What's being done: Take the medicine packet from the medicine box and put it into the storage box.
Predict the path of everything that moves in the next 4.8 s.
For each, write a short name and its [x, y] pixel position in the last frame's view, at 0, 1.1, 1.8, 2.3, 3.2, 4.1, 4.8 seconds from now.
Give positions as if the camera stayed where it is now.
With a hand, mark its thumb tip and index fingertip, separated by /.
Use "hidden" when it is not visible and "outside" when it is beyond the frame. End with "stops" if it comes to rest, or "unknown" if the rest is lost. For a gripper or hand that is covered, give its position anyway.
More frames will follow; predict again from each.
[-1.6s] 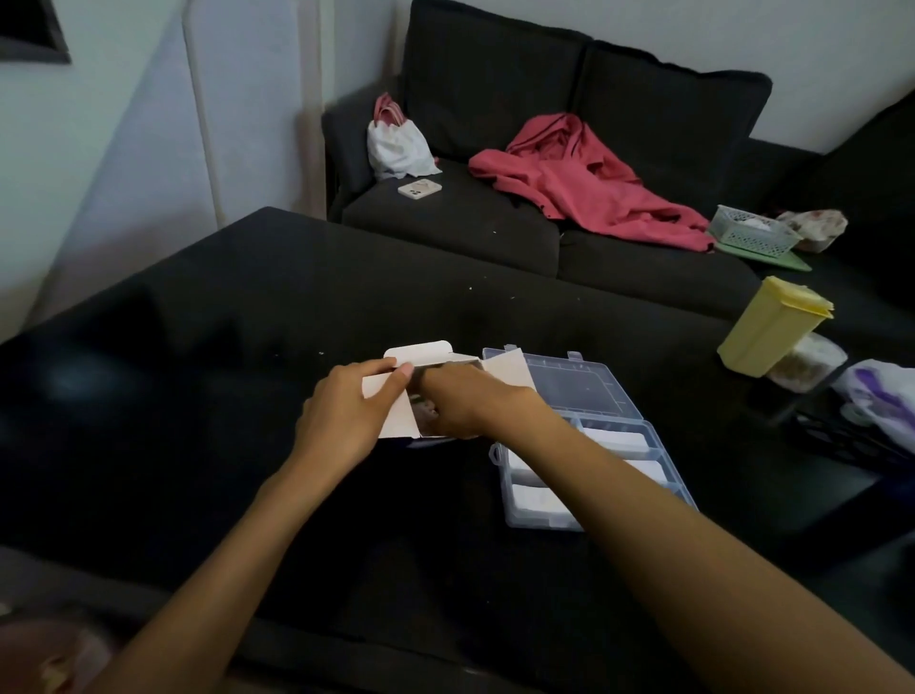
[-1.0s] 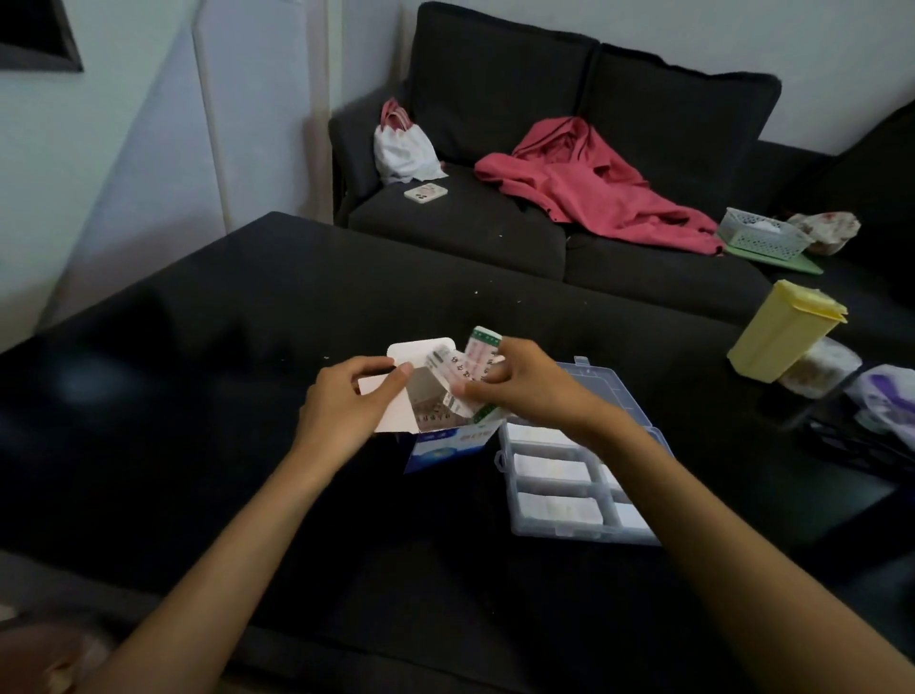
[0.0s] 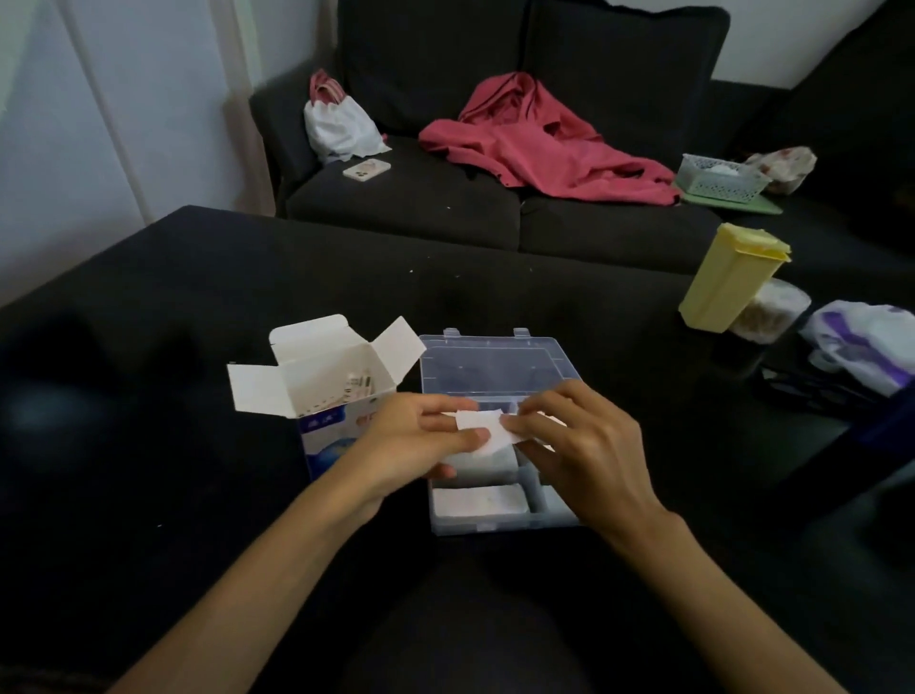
white and blue cardboard medicine box: [339, 405] [339, 405] [339, 405] [345, 444] [338, 413] [330, 379] [339, 378]
small bunch of white medicine packets: [488, 431] [556, 419] stops
small bunch of white medicine packets: hidden hidden hidden hidden hidden [346, 402] [441, 374]
left hand: [492, 422]/[488, 400] [544, 404]/[538, 396] [353, 343]/[344, 306] [327, 441]/[332, 412] [306, 371]/[312, 383] [274, 313]/[286, 324] [256, 289]/[252, 301]
right hand: [513, 443]/[511, 422] [571, 408]/[558, 399] [518, 368]/[491, 346] [435, 509]/[387, 476] [327, 456]/[326, 423] [347, 399]/[333, 392] [442, 390]/[437, 370]

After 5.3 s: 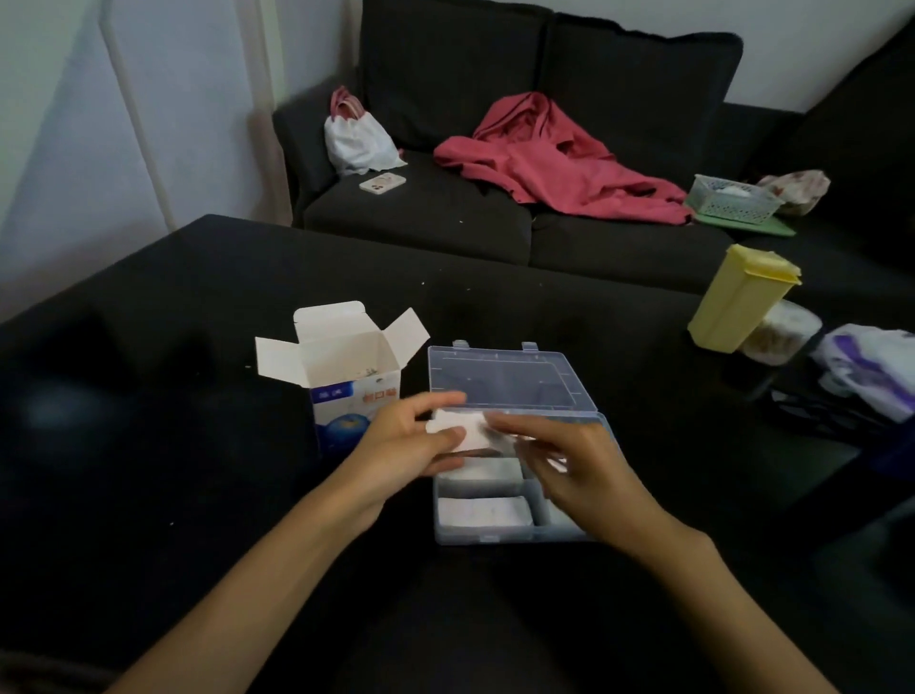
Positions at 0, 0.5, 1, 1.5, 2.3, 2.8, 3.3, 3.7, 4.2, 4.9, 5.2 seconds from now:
small bunch of white medicine packets: [466, 429] [505, 417] [532, 420] [552, 385] [557, 431] [576, 431] [573, 431] [571, 433] [563, 432] [562, 434] [553, 436]
left hand: [466, 427]/[474, 390] [492, 418]/[510, 405] [518, 426]/[531, 371] [532, 380]/[528, 364] [529, 406]/[537, 393] [554, 421]/[551, 409] [546, 418]/[554, 403] [551, 417]/[556, 404] [533, 421]/[543, 411] [540, 428]/[544, 413] [454, 359]/[461, 336]
right hand: [513, 444]/[483, 408] [509, 426]/[493, 406] [538, 430]/[552, 347] [561, 389]/[549, 364] [567, 422]/[557, 416] [591, 407]/[590, 404] [601, 428]/[614, 431] [600, 431]/[613, 433] [595, 408]/[590, 412] [583, 412]/[580, 408] [545, 385]/[531, 367]

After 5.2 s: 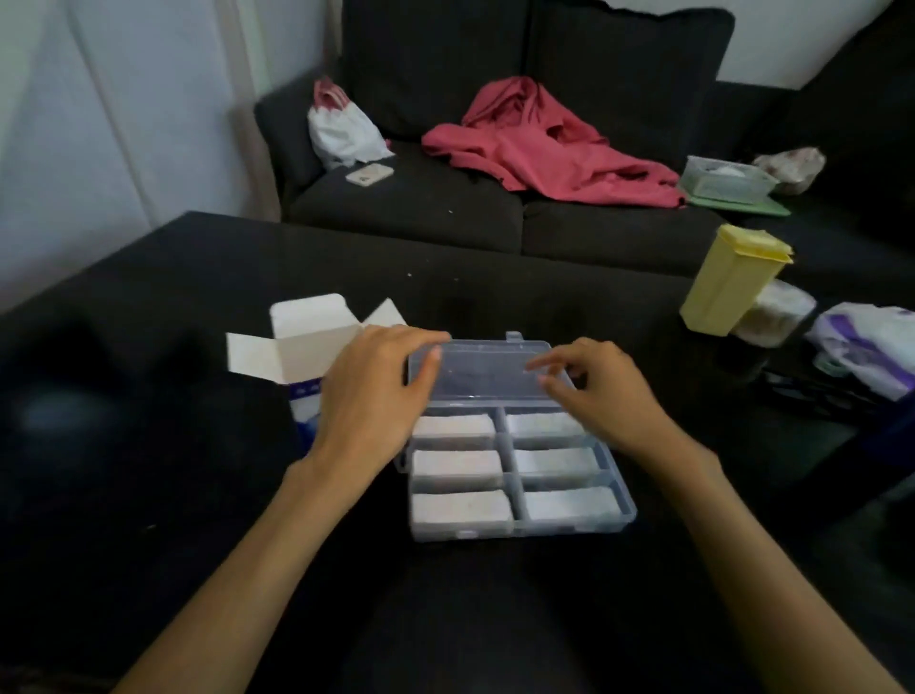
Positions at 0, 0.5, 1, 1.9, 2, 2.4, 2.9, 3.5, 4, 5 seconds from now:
white and blue cardboard medicine box: [310, 372] [359, 386] [369, 394] [356, 397] [356, 397] [350, 392] [354, 396] [338, 391] stops
thick stack of white medicine packets: hidden hidden hidden hidden hidden hidden [416, 370] [459, 412] [488, 413] [477, 415]
left hand: [438, 351]/[446, 328] [290, 373]/[278, 371] [294, 377]/[291, 412] [299, 376]/[278, 409] [299, 374]/[277, 407] [291, 358]/[278, 391] [272, 344]/[259, 350] [446, 421]/[455, 370] [482, 409]/[488, 390] [474, 398]/[473, 386]
right hand: [534, 376]/[520, 358] [398, 410]/[352, 370] [379, 431]/[351, 404] [335, 418]/[323, 385] [342, 417]/[324, 388] [336, 403]/[339, 391] [415, 363]/[407, 358] [463, 456]/[458, 404] [494, 410]/[493, 375] [485, 428]/[474, 427]

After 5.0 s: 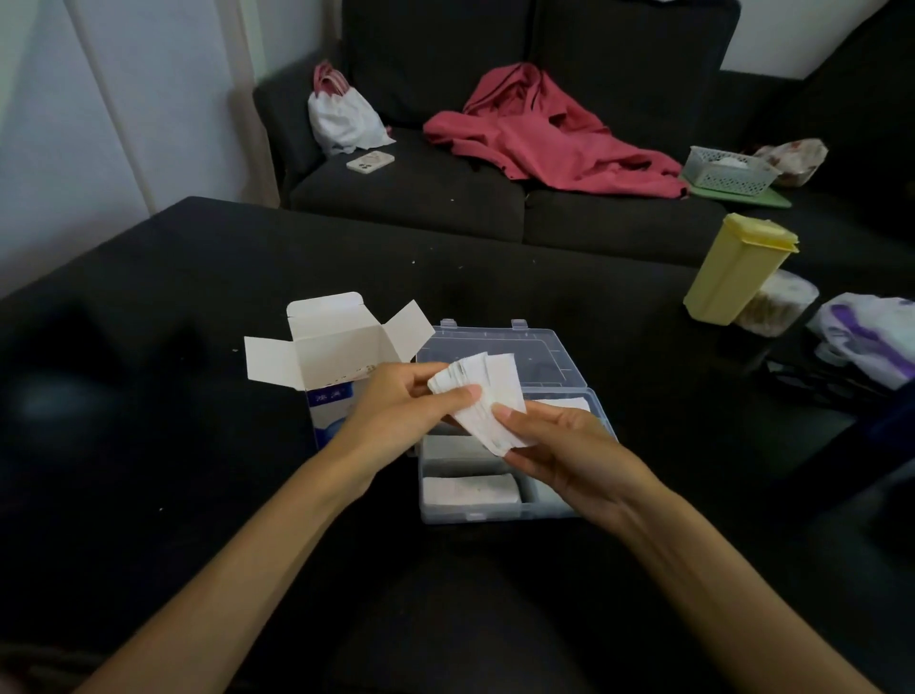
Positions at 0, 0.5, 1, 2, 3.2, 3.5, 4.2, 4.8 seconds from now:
thick stack of white medicine packets: [485, 398] [557, 375] [612, 412] [567, 429] [579, 433] [603, 399] [631, 412] [595, 475]
left hand: [483, 381]/[482, 368] [492, 385]/[490, 364] [497, 381]/[508, 366] [536, 401]/[552, 375] [539, 442]/[544, 422] [531, 410]/[548, 411] [548, 389]/[569, 388] [564, 465]/[565, 449]
right hand: [493, 411]/[481, 410] [570, 377]/[556, 372] [617, 407]/[601, 405] [571, 428]/[554, 427] [564, 441]/[555, 430] [591, 405]/[584, 395] [614, 418]/[604, 407] [577, 485]/[561, 459]

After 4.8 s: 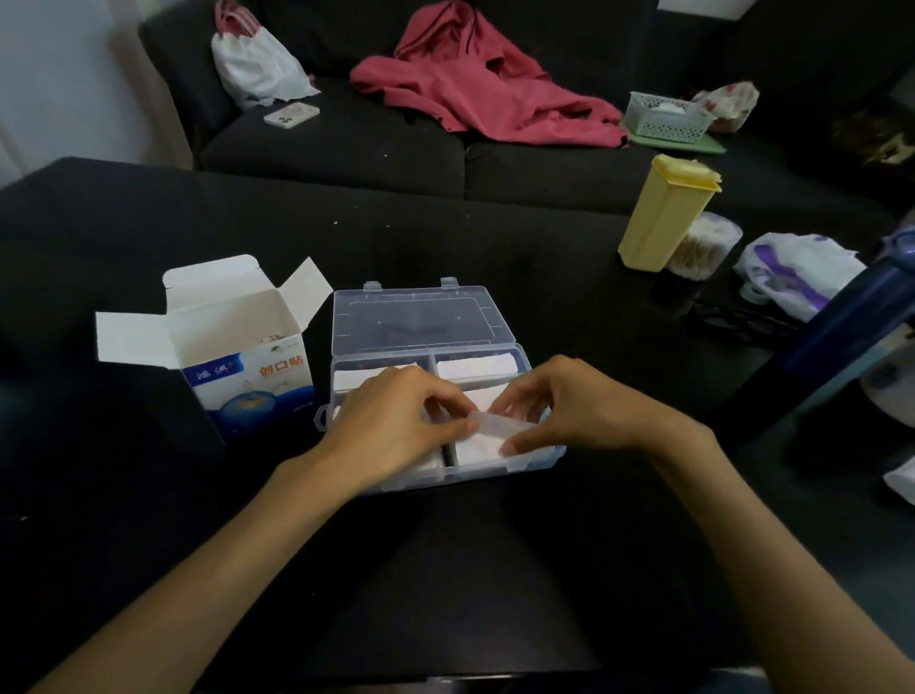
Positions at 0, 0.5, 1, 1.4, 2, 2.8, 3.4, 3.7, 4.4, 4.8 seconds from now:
white and blue cardboard medicine box: [240, 355] [240, 355] [240, 355] [240, 355] [240, 355] [240, 355] [224, 370] [245, 366] [235, 371] [230, 354]
left hand: [483, 424]/[486, 408] [477, 428]/[474, 416] [485, 433]/[479, 424] [483, 436]/[475, 426] [477, 380]/[478, 360] [469, 362]/[464, 358] [192, 386]/[192, 366] [234, 394]/[170, 299] [182, 368]/[178, 300] [180, 357]/[181, 295]
right hand: [498, 443]/[484, 418] [511, 432]/[502, 428] [537, 429]/[541, 426] [527, 442]/[542, 435] [516, 382]/[519, 381] [521, 368]/[528, 372] [303, 404]/[265, 312] [318, 358]/[276, 301] [237, 394]/[235, 373] [248, 386]/[237, 362]

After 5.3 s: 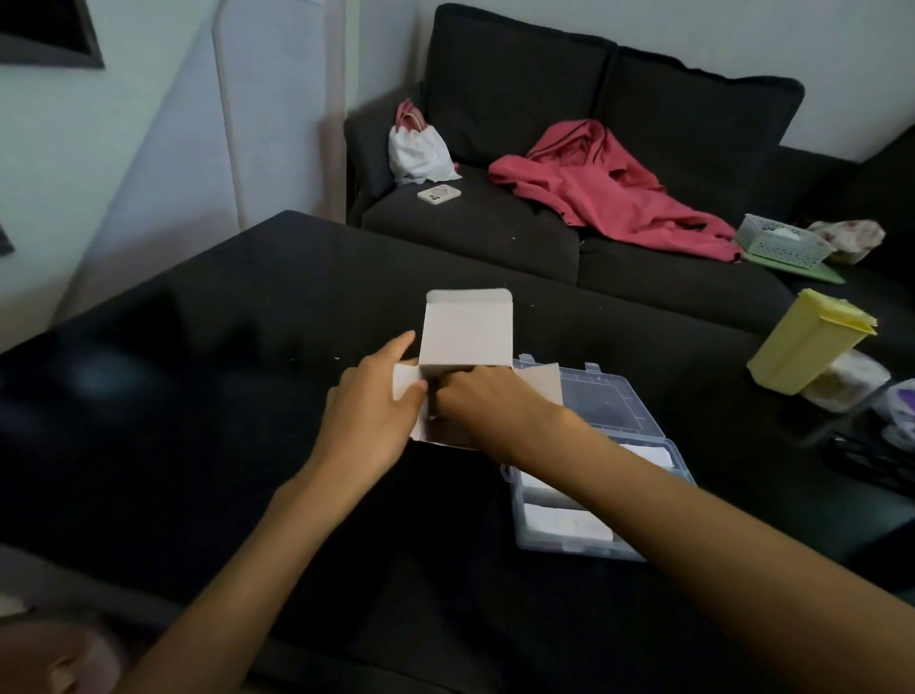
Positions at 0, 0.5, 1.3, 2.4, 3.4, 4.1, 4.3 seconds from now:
small bunch of white medicine packets: hidden [490, 357] [582, 431] [558, 420] [554, 441] stops
left hand: [419, 371]/[407, 316] [424, 362]/[394, 318] [573, 405]/[575, 388] [544, 411]/[548, 392] [527, 432]/[536, 411] stops
right hand: [425, 410]/[426, 395] [492, 354]/[476, 366] [591, 425]/[575, 419] [580, 414]/[570, 402] [604, 415]/[594, 413] [633, 413]/[624, 413] [671, 443]/[670, 448]

